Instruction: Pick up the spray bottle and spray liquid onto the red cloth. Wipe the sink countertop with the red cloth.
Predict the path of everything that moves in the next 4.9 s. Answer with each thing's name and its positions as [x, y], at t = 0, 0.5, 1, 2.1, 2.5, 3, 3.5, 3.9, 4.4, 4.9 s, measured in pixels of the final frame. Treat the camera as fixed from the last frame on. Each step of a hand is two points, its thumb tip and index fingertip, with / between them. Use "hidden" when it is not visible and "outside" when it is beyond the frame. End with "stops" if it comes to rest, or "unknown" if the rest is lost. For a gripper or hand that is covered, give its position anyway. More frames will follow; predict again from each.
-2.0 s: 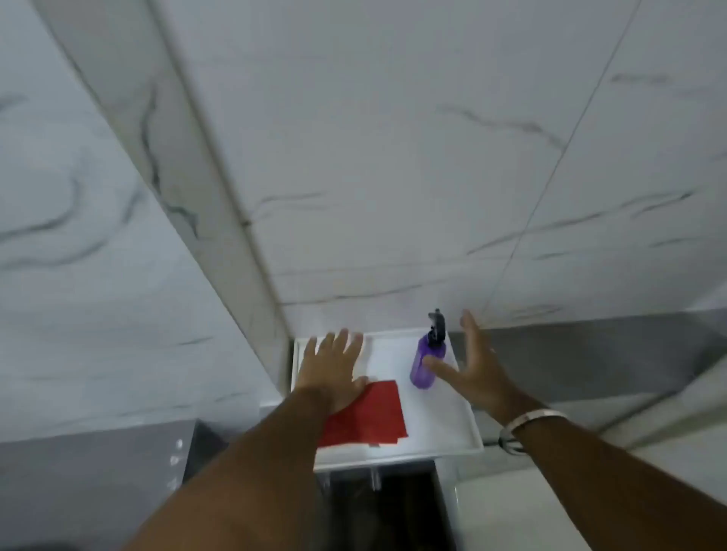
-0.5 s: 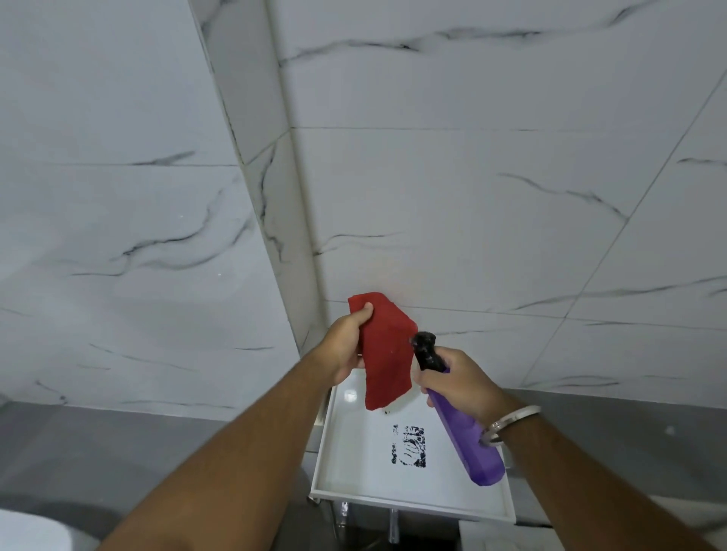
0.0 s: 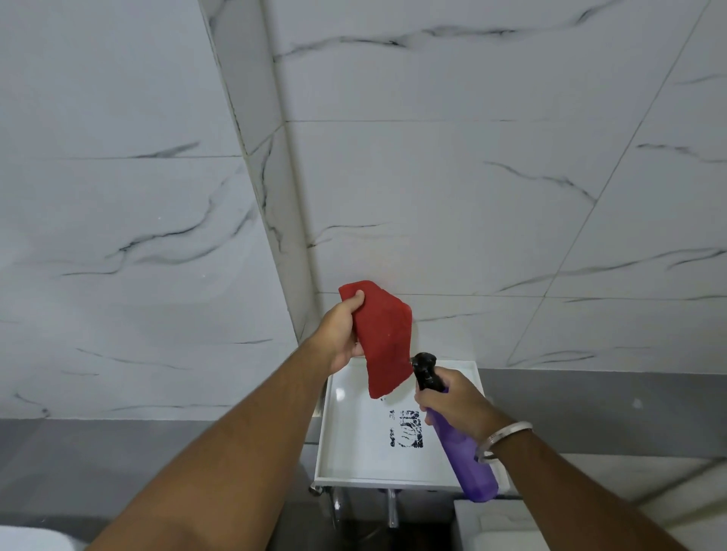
red cloth: [383, 336] [369, 339] [381, 333] [304, 387] [180, 451] [181, 446] [174, 450] [177, 444] [164, 484] [166, 456]
purple spray bottle: [457, 436] [442, 380] [448, 398] [448, 385] [448, 385] hidden hidden hidden hidden hidden
left hand: [363, 294]/[378, 305] [350, 289]/[376, 305] [356, 286]/[379, 299] [297, 393]/[287, 388] [145, 437]/[147, 427] [92, 471]/[84, 456] [53, 474]/[52, 463] [54, 473]/[49, 460] [53, 474]/[49, 460] [60, 473]/[52, 456]
right hand: [421, 397]/[419, 395] [398, 343]/[401, 344] [405, 359]/[409, 359] [376, 441]/[411, 399] [216, 450]/[207, 444] [211, 456]/[204, 444] [187, 476]/[170, 455] [198, 460]/[182, 439] [185, 491]/[167, 469] [177, 475]/[165, 444]

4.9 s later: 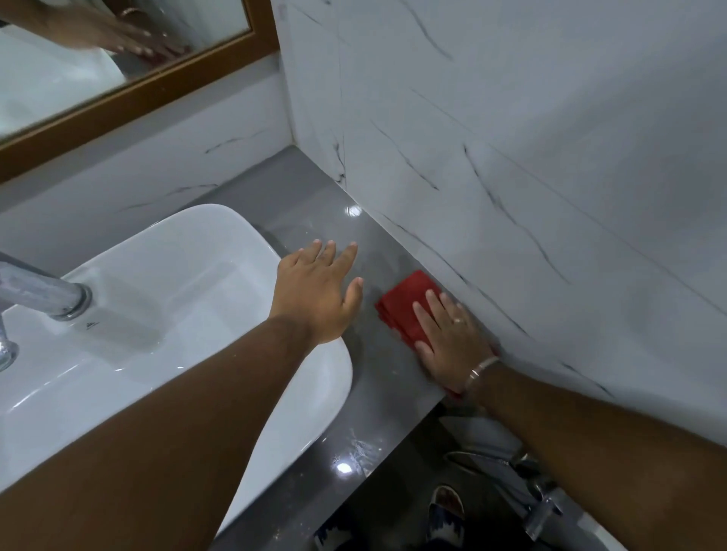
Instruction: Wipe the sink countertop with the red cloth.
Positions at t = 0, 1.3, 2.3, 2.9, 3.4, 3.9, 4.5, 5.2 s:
red cloth: [420, 318] [344, 433] outside [274, 502] [429, 329] outside outside outside
left hand: [358, 275]/[350, 244] outside/[39, 521] outside/[46, 511] outside/[51, 506] outside/[61, 502] outside/[22, 536] outside outside
right hand: [416, 340]/[418, 299] [321, 489]/[341, 429] outside/[239, 540] [273, 545]/[267, 487] [412, 373]/[429, 338] outside outside outside

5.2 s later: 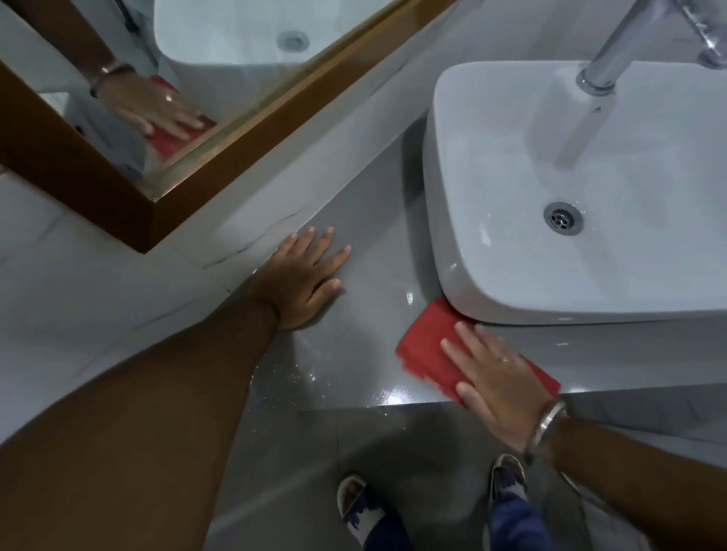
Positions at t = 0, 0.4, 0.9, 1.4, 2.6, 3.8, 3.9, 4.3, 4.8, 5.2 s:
red cloth: [452, 353] [400, 386] [444, 363] [405, 373] [342, 341] [269, 389] [331, 387] [175, 388] [276, 339] [330, 336]
left hand: [335, 281]/[339, 250] [334, 278]/[340, 250] [333, 281]/[340, 250] [336, 277]/[341, 247] outside/[48, 294] outside/[32, 291] outside/[33, 289] [7, 377]/[53, 296] outside outside
right hand: [456, 378]/[450, 336] [413, 419]/[398, 371] [443, 408]/[436, 357] [414, 403]/[399, 357] [316, 367]/[337, 326] [305, 430]/[298, 366] [329, 398]/[345, 339] [170, 444]/[182, 383] [236, 362]/[267, 312] [292, 354]/[328, 311]

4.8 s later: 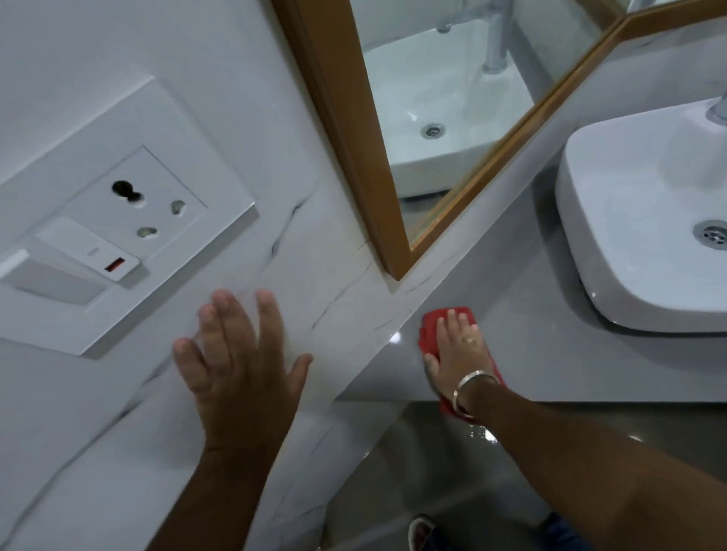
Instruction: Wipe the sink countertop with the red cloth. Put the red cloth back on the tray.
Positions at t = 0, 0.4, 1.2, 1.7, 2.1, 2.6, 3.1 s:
red cloth: [451, 347] [494, 345] [471, 317] [484, 364] [537, 372] outside outside
left hand: [296, 341]/[248, 289] [296, 336]/[233, 282] [298, 341]/[229, 289] [437, 345]/[427, 304] [508, 362]/[502, 351] outside outside
right hand: [425, 362]/[441, 328] [465, 358]/[489, 326] [455, 349]/[445, 312] [524, 351]/[526, 333] [586, 375]/[584, 365] outside unknown

